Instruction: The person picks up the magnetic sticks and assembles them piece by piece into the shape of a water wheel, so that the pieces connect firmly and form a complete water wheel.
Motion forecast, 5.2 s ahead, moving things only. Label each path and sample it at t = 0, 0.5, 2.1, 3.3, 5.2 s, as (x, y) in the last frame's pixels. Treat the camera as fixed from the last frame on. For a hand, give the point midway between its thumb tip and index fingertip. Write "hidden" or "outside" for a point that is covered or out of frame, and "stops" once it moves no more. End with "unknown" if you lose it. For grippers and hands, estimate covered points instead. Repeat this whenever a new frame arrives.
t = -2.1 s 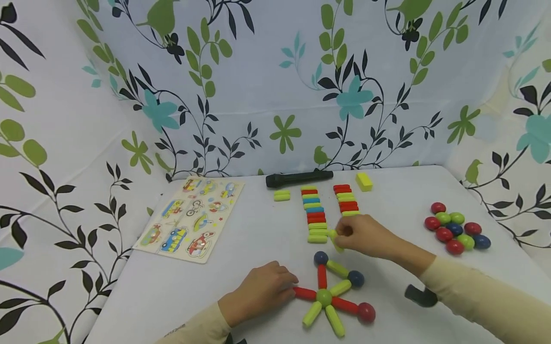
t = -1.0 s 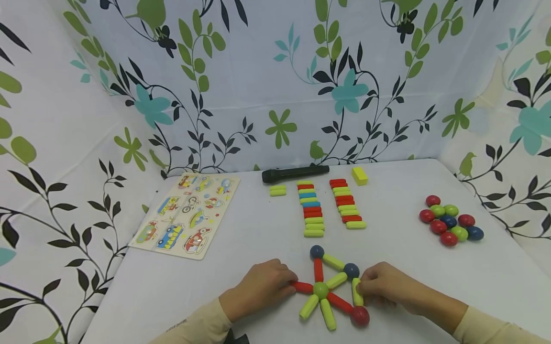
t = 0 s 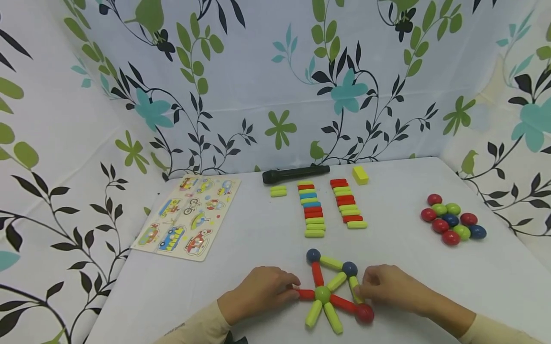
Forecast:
lime green magnetic stick: (356, 290) (338, 266) (320, 257) stops
red magnetic ball: (428, 215) (428, 215) (410, 217) hidden (364, 276)
left hand: (294, 291) (294, 280) (295, 297) stops
right hand: (353, 294) (345, 276) (395, 224) (347, 285) unknown

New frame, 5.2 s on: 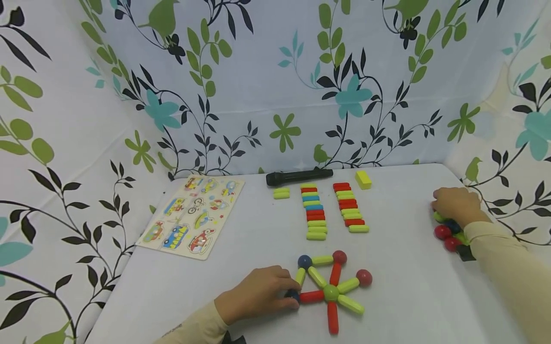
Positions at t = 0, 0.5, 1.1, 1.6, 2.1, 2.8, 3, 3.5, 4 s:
red magnetic ball: hidden (393, 260) (381, 288) (370, 314) stops

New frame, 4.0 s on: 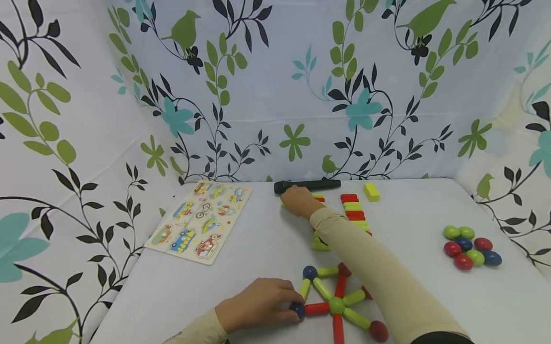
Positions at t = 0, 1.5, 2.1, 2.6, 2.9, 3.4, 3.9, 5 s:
red magnetic ball: (366, 291) (373, 294) (379, 307) (378, 306) (378, 306) (373, 306) (377, 306) (378, 302)
lime green magnetic stick: hidden (362, 275) (363, 289) stops
lime green magnetic stick: (290, 199) (290, 199) (290, 199) (290, 199) (290, 199) (282, 200) (285, 202) (391, 303)
right hand: (285, 205) (356, 276) (358, 289) (346, 256) (306, 211) (285, 201) (285, 202) (383, 300)

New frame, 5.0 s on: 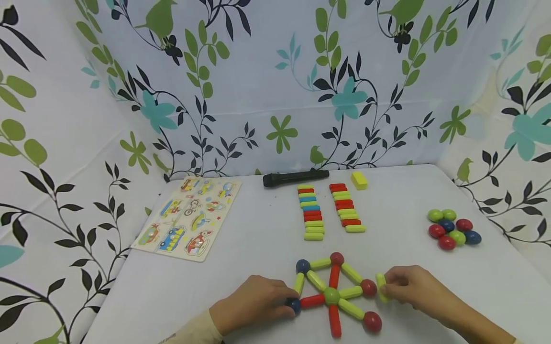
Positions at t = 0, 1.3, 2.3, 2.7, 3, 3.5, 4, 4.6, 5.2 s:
lime green magnetic stick: (320, 263) (301, 282) (300, 283) (301, 303) (297, 306) (295, 311) stops
red magnetic ball: (368, 288) (345, 269) (343, 267) (322, 257) (312, 257) (305, 258) stops
red magnetic ball: (372, 322) (372, 304) (371, 303) (359, 281) (348, 263) (340, 260) stops
lime green magnetic stick: (352, 273) (327, 269) (325, 268) (309, 268) (303, 270) (296, 274) stops
lime green magnetic stick: (381, 288) (361, 282) (355, 283) (338, 263) (330, 261) (323, 261) stops
lime green magnetic ball: (435, 216) (435, 216) (435, 216) (435, 216) (435, 216) (436, 215) (405, 217) (362, 293) (362, 285)
left hand: (293, 308) (295, 307) (295, 310) (299, 302) (292, 289) (288, 294) stops
right hand: (373, 285) (354, 283) (348, 282) (334, 262) (369, 222) (436, 213) (395, 223) (353, 294) (352, 289)

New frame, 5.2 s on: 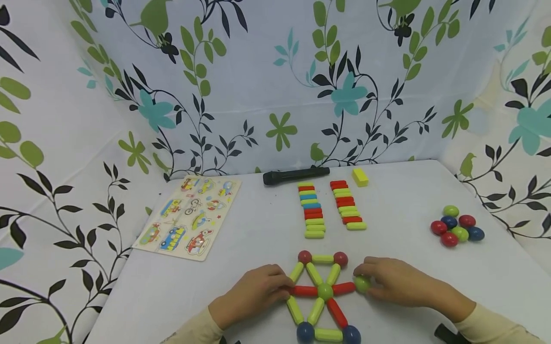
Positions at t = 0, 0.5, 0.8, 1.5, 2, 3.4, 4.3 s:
lime green magnetic stick: (356, 226) (356, 226) (356, 226) (356, 226) (356, 226) (354, 269) (351, 276)
right hand: (353, 287) (345, 293) (344, 292) (347, 293) (357, 231) (351, 271) (350, 231)

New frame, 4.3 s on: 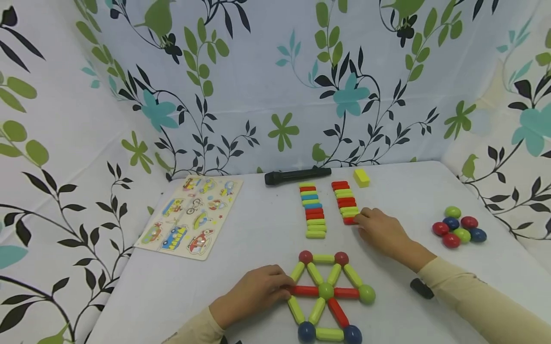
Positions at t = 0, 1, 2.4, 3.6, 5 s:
red magnetic stick: (351, 221) (360, 250) (359, 318) stops
lime green magnetic stick: (350, 214) (350, 214) (350, 214) (348, 215) (327, 284)
right hand: (352, 231) (353, 256) (350, 317) (345, 221) (333, 242)

